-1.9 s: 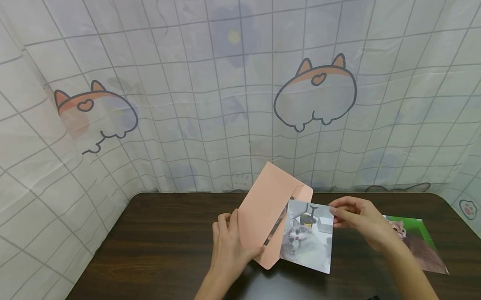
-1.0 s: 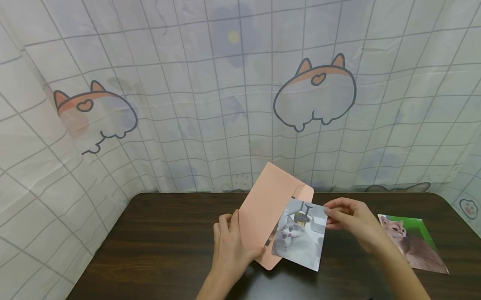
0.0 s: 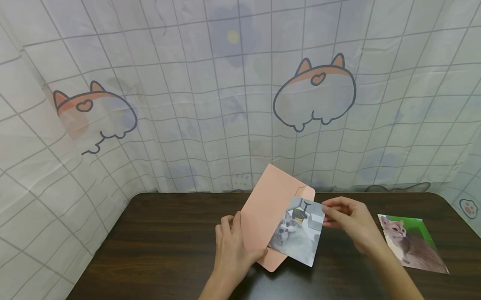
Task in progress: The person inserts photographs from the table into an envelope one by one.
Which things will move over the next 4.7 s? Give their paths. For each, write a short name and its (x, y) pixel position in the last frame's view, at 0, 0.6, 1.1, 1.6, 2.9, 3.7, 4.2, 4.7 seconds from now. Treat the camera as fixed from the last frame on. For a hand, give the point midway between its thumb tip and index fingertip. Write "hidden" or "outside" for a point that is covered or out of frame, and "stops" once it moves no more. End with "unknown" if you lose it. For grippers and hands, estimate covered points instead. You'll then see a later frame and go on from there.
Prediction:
pink envelope: (273, 216) (273, 216) (272, 215) (274, 215) (276, 217) (280, 220) (283, 222) (285, 223)
right hand: (317, 204) (316, 204) (313, 205) (310, 202) (309, 202) (306, 205) (308, 205) (311, 204)

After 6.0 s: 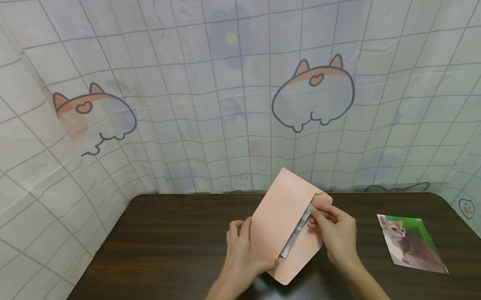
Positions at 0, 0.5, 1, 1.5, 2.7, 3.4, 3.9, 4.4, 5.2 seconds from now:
pink envelope: (288, 225) (287, 224) (284, 221) (285, 222) (279, 222) (282, 225) (284, 225) (282, 225) (277, 222)
gray and white cat photo: (297, 231) (296, 230) (293, 226) (294, 226) (285, 228) (288, 230) (290, 230) (288, 229) (283, 227)
left hand: (263, 235) (261, 234) (259, 232) (262, 233) (253, 231) (257, 233) (260, 233) (259, 233) (255, 230)
right hand: (309, 205) (307, 206) (297, 215) (297, 214) (304, 206) (324, 194) (340, 190) (353, 189) (371, 191)

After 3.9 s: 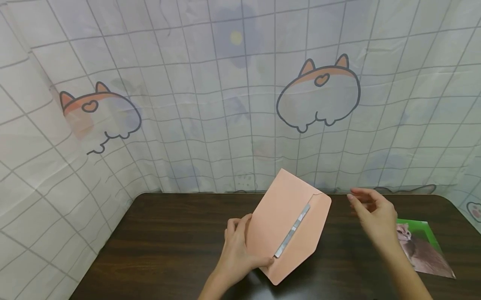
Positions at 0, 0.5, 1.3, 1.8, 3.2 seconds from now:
gray and white cat photo: (293, 231) (292, 230) (287, 227) stops
right hand: (344, 191) (358, 191) (376, 193) (389, 195) (419, 207)

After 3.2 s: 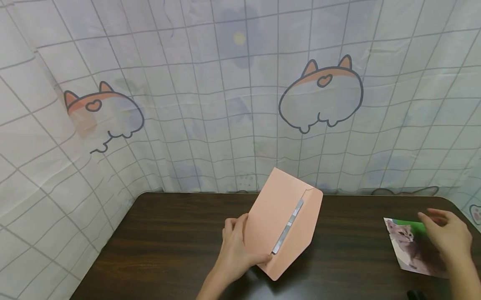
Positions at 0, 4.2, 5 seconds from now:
cat photo with green background: (419, 247) (388, 235) (378, 229)
right hand: (421, 209) (408, 211) (400, 207)

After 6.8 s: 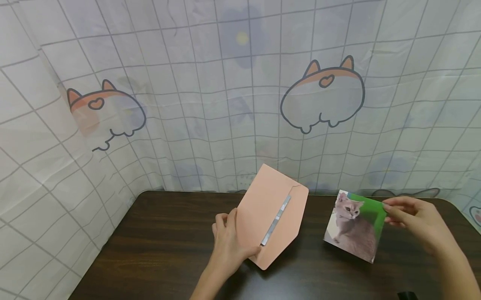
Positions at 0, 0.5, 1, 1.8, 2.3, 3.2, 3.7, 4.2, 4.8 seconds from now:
cat photo with green background: (356, 226) (350, 226) (346, 227) (337, 231) (332, 233) (324, 238) (319, 240) (317, 242) (315, 244)
right hand: (374, 206) (369, 205) (365, 205) (356, 207) (351, 208) (342, 209) (337, 210) (333, 211) (331, 212)

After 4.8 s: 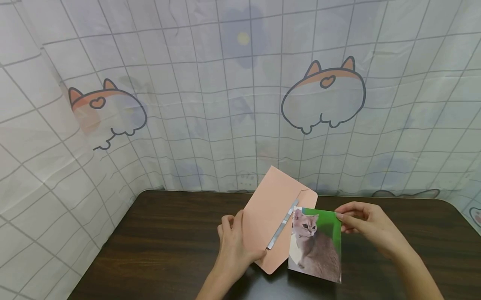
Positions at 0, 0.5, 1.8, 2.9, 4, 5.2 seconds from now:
cat photo with green background: (316, 244) (313, 245) (300, 241) (301, 235) (297, 230) (296, 229)
right hand: (331, 213) (328, 214) (320, 215) (322, 208) (316, 210) (314, 210)

